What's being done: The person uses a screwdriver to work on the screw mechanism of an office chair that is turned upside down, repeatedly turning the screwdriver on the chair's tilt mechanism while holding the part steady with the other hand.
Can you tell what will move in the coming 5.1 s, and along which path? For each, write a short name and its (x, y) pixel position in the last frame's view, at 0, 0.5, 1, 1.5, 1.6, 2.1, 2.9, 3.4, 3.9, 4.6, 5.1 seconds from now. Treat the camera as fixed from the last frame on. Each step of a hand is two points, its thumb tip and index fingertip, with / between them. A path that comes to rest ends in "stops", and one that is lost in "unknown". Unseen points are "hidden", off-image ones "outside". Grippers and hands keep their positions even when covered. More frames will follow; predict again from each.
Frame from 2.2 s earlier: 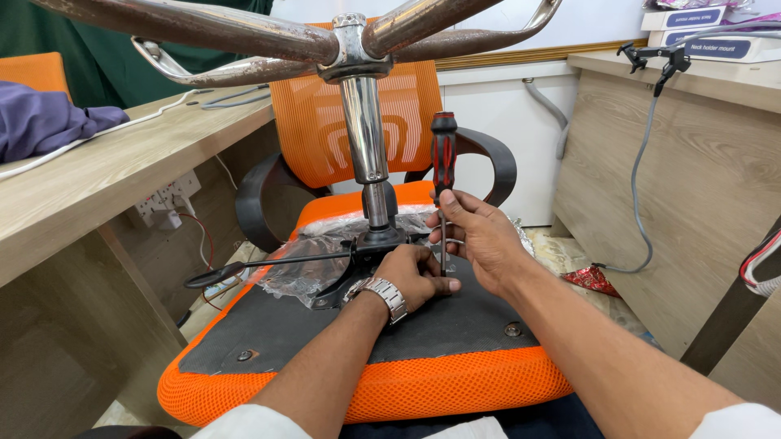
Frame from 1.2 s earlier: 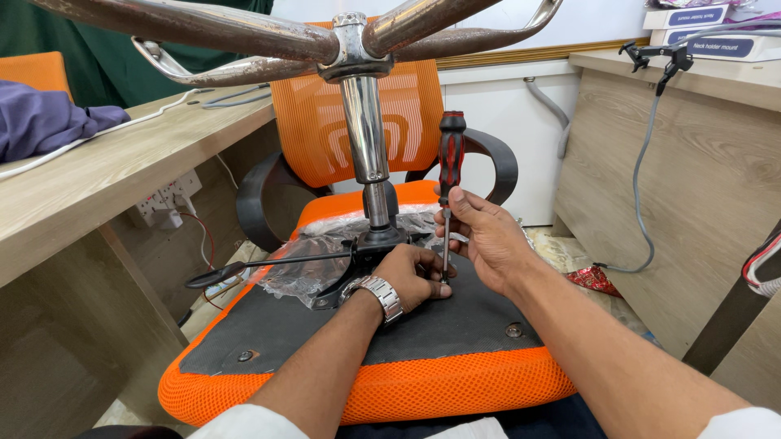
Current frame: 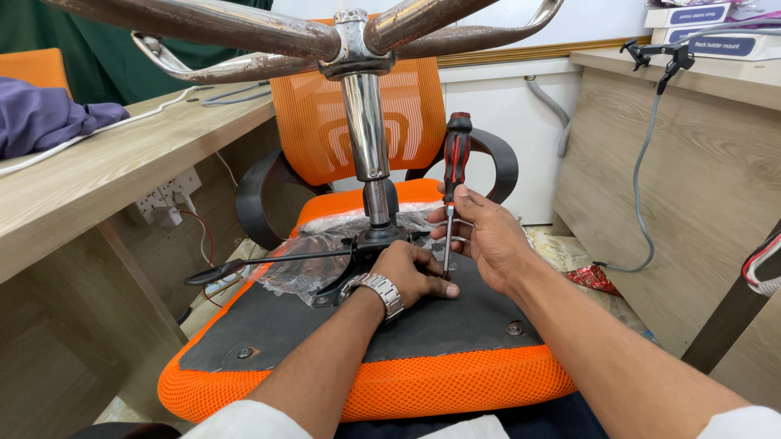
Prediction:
red and black screwdriver: (454, 184) (459, 181) (452, 182) (439, 185) (431, 186) (441, 185) (442, 188) (440, 189) (450, 190) (459, 193) (466, 191)
left hand: (454, 295)/(442, 282) (452, 292)/(449, 276) (452, 293)/(449, 274) (448, 286)/(454, 262) (452, 280)/(450, 261) (449, 272)/(448, 261) (446, 277)/(449, 260) (445, 263)/(450, 254) (450, 254)/(453, 252) (457, 258)/(458, 260) (454, 268)/(455, 249)
right hand: (460, 188)/(439, 197) (460, 185)/(446, 194) (453, 193)/(439, 197) (430, 219)/(437, 200) (426, 222)/(432, 203) (436, 219)/(430, 206) (435, 225)/(438, 212) (439, 223)/(431, 223) (433, 208)/(435, 209) (462, 182)/(445, 191) (462, 184)/(447, 202)

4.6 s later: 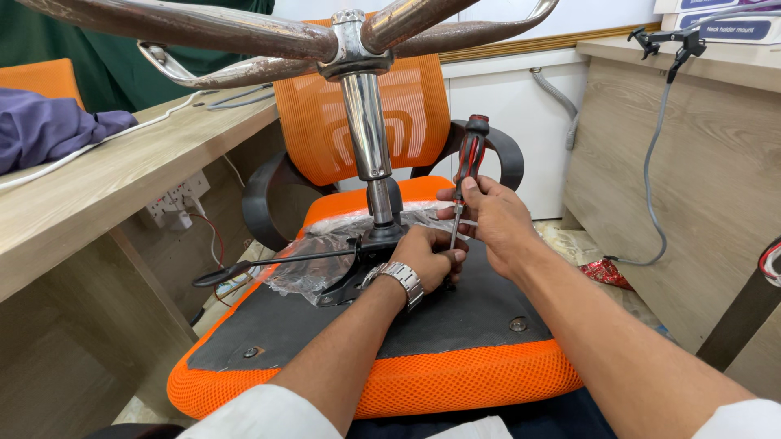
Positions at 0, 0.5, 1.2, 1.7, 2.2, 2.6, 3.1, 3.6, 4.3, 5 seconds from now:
right hand: (467, 177)/(450, 186) (466, 179)/(452, 197) (466, 185)/(446, 204) (461, 182)/(442, 197) (470, 180)/(452, 189) (457, 191)/(451, 195) (460, 192)/(459, 201) (452, 196)/(454, 203) (472, 188)/(450, 202) (458, 194)/(448, 204)

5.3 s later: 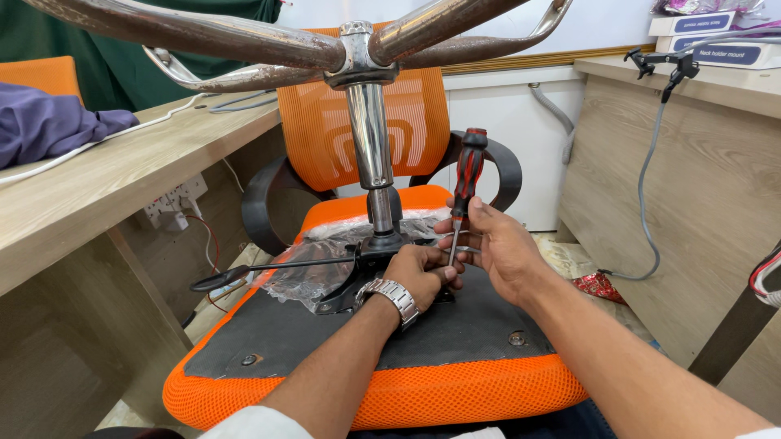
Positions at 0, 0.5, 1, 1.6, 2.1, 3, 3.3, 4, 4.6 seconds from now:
left hand: (458, 268)/(462, 267) (460, 277)/(464, 270) (456, 284)/(456, 269) (462, 269)/(462, 276) (462, 269)/(465, 273) (461, 270)/(461, 274) (462, 280)/(456, 270) (456, 275)/(454, 261) (457, 268)/(457, 270)
right hand: (476, 198)/(450, 207) (463, 202)/(452, 211) (465, 202)/(445, 214) (466, 203)/(446, 219) (465, 201)/(450, 220) (461, 208)/(444, 218) (454, 213)/(455, 226) (471, 199)/(454, 219) (457, 209)/(450, 223)

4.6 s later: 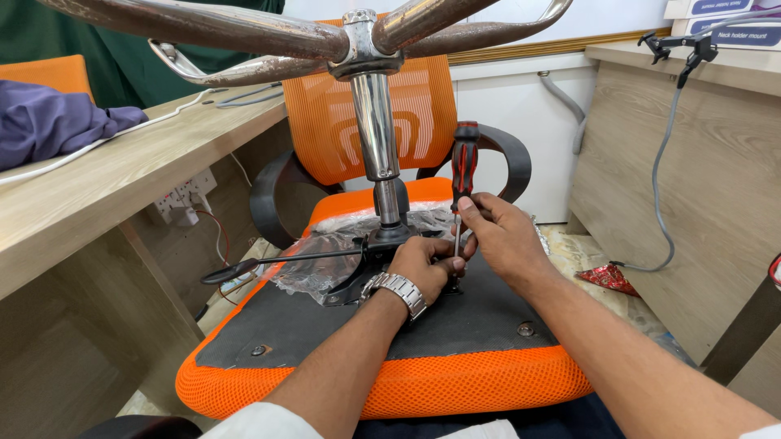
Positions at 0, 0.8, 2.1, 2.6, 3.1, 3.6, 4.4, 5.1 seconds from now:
right hand: (461, 201)/(454, 215) (452, 214)/(465, 213) (455, 206)/(450, 212) (459, 204)/(446, 210) (462, 197)/(448, 212) (447, 212)/(445, 212) (444, 203)/(446, 213) (458, 202)/(450, 217)

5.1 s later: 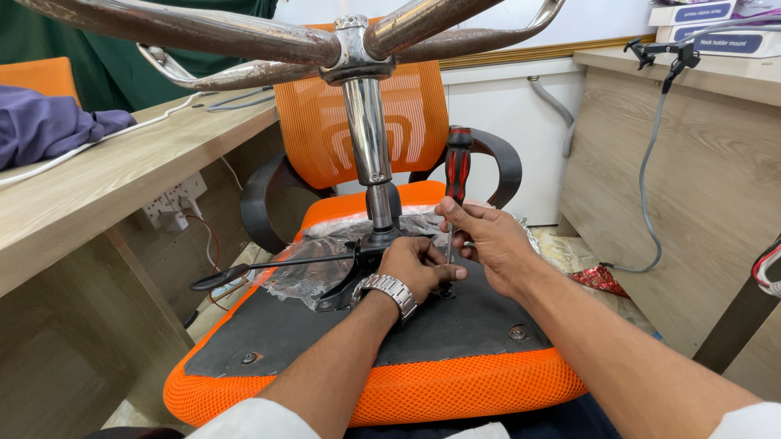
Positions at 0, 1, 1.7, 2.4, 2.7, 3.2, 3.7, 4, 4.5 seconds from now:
left hand: (462, 275)/(441, 272) (458, 271)/(450, 268) (460, 274)/(460, 259) (460, 266)/(464, 260) (462, 271)/(452, 265) (459, 269)/(452, 263) (455, 260)/(450, 260) (451, 262)/(459, 255) (455, 255)/(456, 262)
right hand: (449, 204)/(441, 219) (464, 183)/(438, 208) (450, 198)/(449, 205) (445, 203)/(448, 200) (440, 201)/(441, 219) (447, 193)/(437, 211) (451, 195)/(438, 212) (465, 193)/(450, 209) (444, 207)/(443, 223)

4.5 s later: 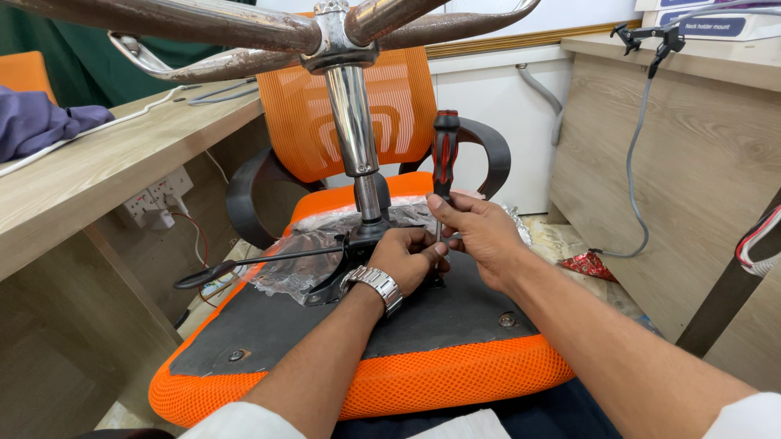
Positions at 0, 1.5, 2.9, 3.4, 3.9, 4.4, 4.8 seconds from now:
left hand: (444, 247)/(445, 254) (448, 261)/(437, 259) (449, 264)/(444, 264) (450, 269)/(438, 263) (453, 277)/(445, 260) (450, 270)/(435, 259) (450, 269)/(435, 266)
right hand: (431, 198)/(431, 215) (441, 183)/(426, 203) (450, 188)/(435, 202) (451, 188)/(440, 202) (426, 213)/(427, 203) (443, 193)/(432, 216) (441, 185)/(431, 206)

